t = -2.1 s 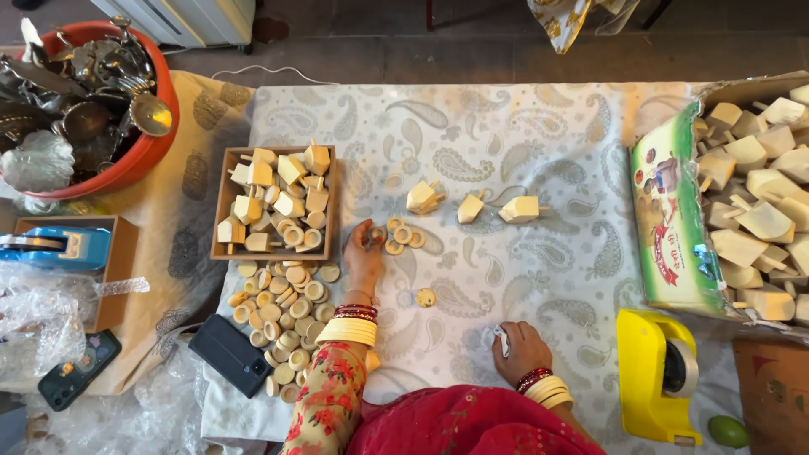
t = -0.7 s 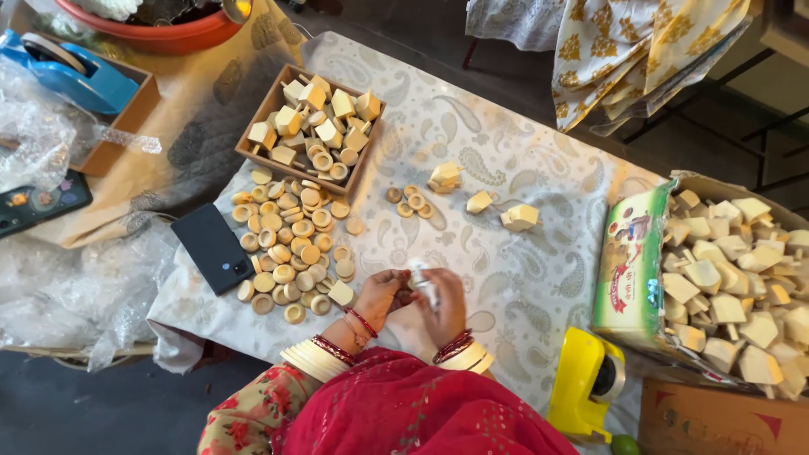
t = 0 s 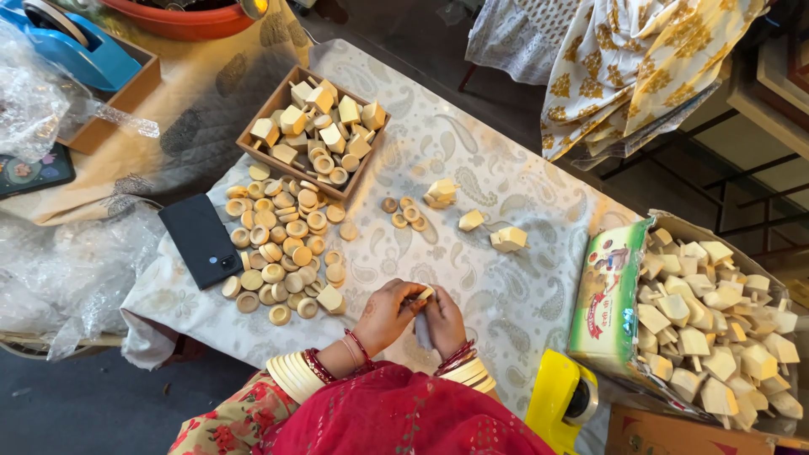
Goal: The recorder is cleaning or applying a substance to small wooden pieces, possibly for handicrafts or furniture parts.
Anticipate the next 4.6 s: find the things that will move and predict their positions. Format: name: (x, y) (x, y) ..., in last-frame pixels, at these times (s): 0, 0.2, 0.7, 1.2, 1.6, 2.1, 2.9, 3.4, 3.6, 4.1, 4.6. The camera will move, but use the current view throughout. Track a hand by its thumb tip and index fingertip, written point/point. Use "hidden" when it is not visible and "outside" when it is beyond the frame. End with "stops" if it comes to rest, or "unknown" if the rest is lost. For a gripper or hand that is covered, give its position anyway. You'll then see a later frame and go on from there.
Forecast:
small white cloth: (422, 329) (419, 286) (418, 288) (425, 327) (424, 319) (423, 299) (426, 315) (425, 338) stops
round wooden disc: (426, 293) (421, 294) (419, 295) (422, 293) (426, 290) (409, 287) (417, 311) (399, 272) (387, 234) (393, 203) (394, 203)
left hand: (420, 302)/(420, 289) (418, 306)/(419, 296) (417, 302)/(412, 298) (417, 296)/(421, 291) (416, 291)/(429, 270) (409, 293)/(411, 282) (419, 315)/(420, 309) (397, 276)/(394, 268) (385, 237)/(377, 234) (388, 202)/(378, 199) (378, 210)/(369, 205)
right hand: (426, 296)/(413, 293) (427, 300)/(422, 279) (426, 306)/(422, 282) (428, 303)/(425, 287) (425, 303)/(419, 282) (419, 302)/(427, 297) (432, 321)/(430, 302) (432, 333)/(434, 323) (441, 331)/(444, 322) stops

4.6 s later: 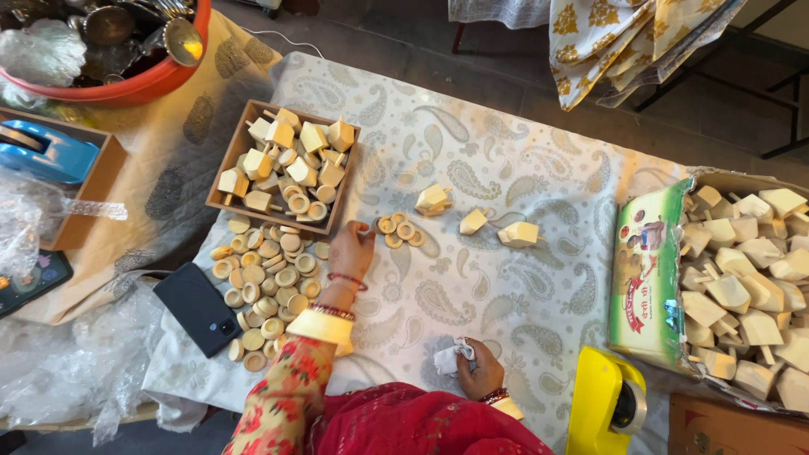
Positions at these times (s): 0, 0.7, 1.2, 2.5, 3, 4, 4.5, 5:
small white cloth: (450, 358) (460, 359) (465, 333) (399, 306) (417, 301) (412, 302) (424, 305) (418, 307)
wooden spinning top: hidden (353, 343) (413, 327) hidden hidden hidden (411, 320) (409, 316)
left hand: (373, 233)/(364, 230) (352, 347)/(357, 329) (416, 335)/(415, 308) (404, 325)/(401, 322) (406, 328)/(405, 319) (400, 323)/(400, 319) stops
right hand: (460, 352)/(465, 339) (469, 353)/(475, 339) (470, 331)/(470, 318) (421, 330)/(403, 305) (419, 330)/(410, 312) (411, 332)/(408, 307) (430, 317)/(429, 300) (421, 323)/(413, 302)

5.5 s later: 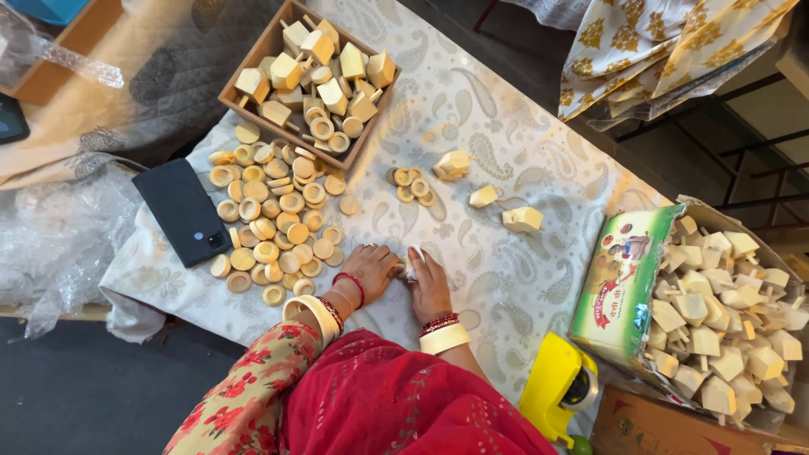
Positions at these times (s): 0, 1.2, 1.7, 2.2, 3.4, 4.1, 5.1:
small white cloth: (411, 268) (407, 255) (424, 265) (416, 257) (420, 262) (400, 259) (393, 276)
left hand: (394, 271)/(393, 264) (394, 274)/(393, 263) (398, 267)/(392, 266) (399, 269)/(393, 264) (406, 279)/(400, 251) (397, 278)/(397, 251) (397, 282)/(406, 252)
right hand: (416, 281)/(410, 249) (400, 288)/(400, 254) (421, 283)/(423, 252) (408, 278)/(414, 244) (416, 277)/(418, 248) (406, 273)/(404, 239) (405, 289)/(395, 286)

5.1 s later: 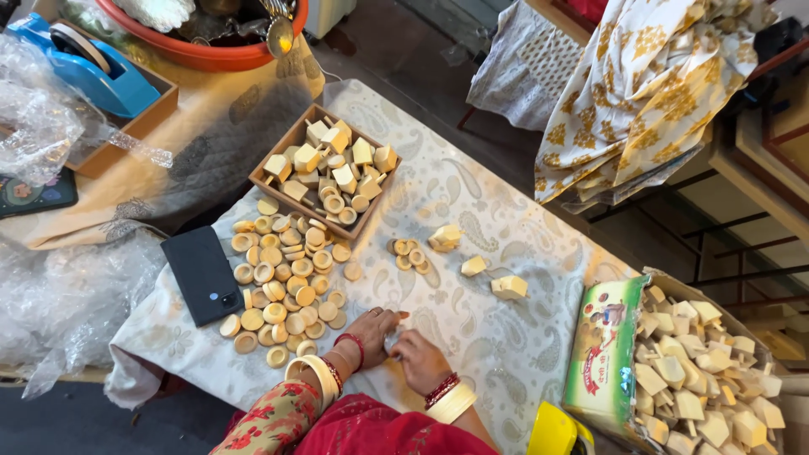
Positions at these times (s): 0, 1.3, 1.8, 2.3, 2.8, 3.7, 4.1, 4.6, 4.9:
small white cloth: (393, 341) (410, 345) (387, 337) (413, 334) (395, 336) (386, 345) (412, 338) (388, 334) (406, 338)
left hand: (396, 349)/(405, 318) (391, 357)/(392, 332) (392, 351)/(403, 331) (398, 352)/(406, 320) (393, 347)/(399, 324) (390, 353)/(395, 330) (393, 355)/(397, 323) (393, 350)/(399, 330) (393, 353)/(397, 322)
right hand: (405, 353)/(395, 350) (404, 343)/(404, 334) (389, 362)/(384, 357) (416, 332)/(417, 326) (396, 352)/(391, 347) (394, 356)/(388, 359) (414, 337)/(415, 328) (395, 356)/(388, 350) (412, 332)/(409, 325)

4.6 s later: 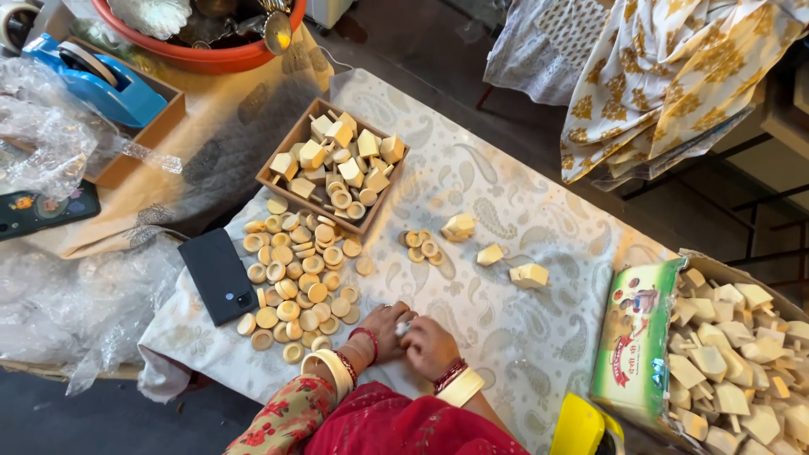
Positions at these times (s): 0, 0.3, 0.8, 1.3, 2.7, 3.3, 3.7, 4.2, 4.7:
small white cloth: (403, 329) (423, 332) (501, 349) (500, 356) stops
wooden spinning top: (416, 328) (416, 328) (419, 319) (497, 304) (520, 294) stops
wooden spinning top: (350, 173) (350, 173) (350, 173) (350, 173) (350, 173) hidden hidden hidden (394, 280)
wooden spinning top: hidden hidden hidden hidden (382, 172) (382, 172) (372, 173) (365, 183) (411, 285)
left hand: (409, 344)/(415, 324) (410, 348)/(413, 316) (414, 332)/(412, 302) (480, 312)/(482, 293) (338, 249)/(310, 227) (384, 186)/(366, 154) (378, 178)/(358, 165) (367, 200)/(349, 175) (407, 298)/(394, 276)
right hand: (410, 351)/(403, 345) (429, 326)/(427, 318) (494, 367)/(506, 346) (493, 380)/(503, 357) stops

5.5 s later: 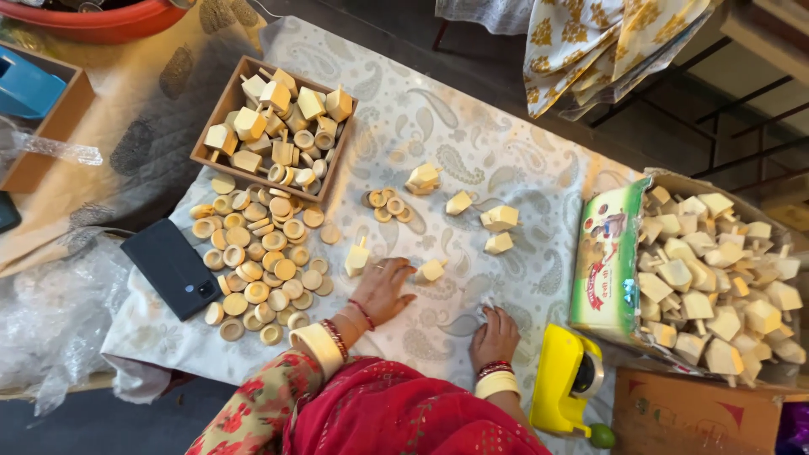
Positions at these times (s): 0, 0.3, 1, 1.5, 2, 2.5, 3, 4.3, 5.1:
small white cloth: (485, 311) (443, 292) (438, 271) (439, 284) (436, 296) (444, 283) (411, 295) (422, 311) (406, 295)
wooden spinning top: (430, 270) (431, 274) (423, 274) (428, 277) (425, 283) (418, 282) hidden (419, 291) hidden
left hand: (411, 296)/(410, 269) (421, 289)/(415, 264) (410, 286)/(416, 264) (408, 284)/(423, 263) (412, 289)/(418, 271) (412, 296)/(413, 270) (394, 301)/(403, 275) (402, 308)/(413, 280) (396, 315)/(393, 288)
right hand: (485, 325)/(485, 307) (450, 306)/(446, 289) (443, 283)/(434, 262) (442, 293)/(437, 269) (431, 301)/(430, 281) (442, 278)/(433, 277) (420, 303)/(419, 271) (424, 318)/(429, 307) (414, 309)/(414, 275)

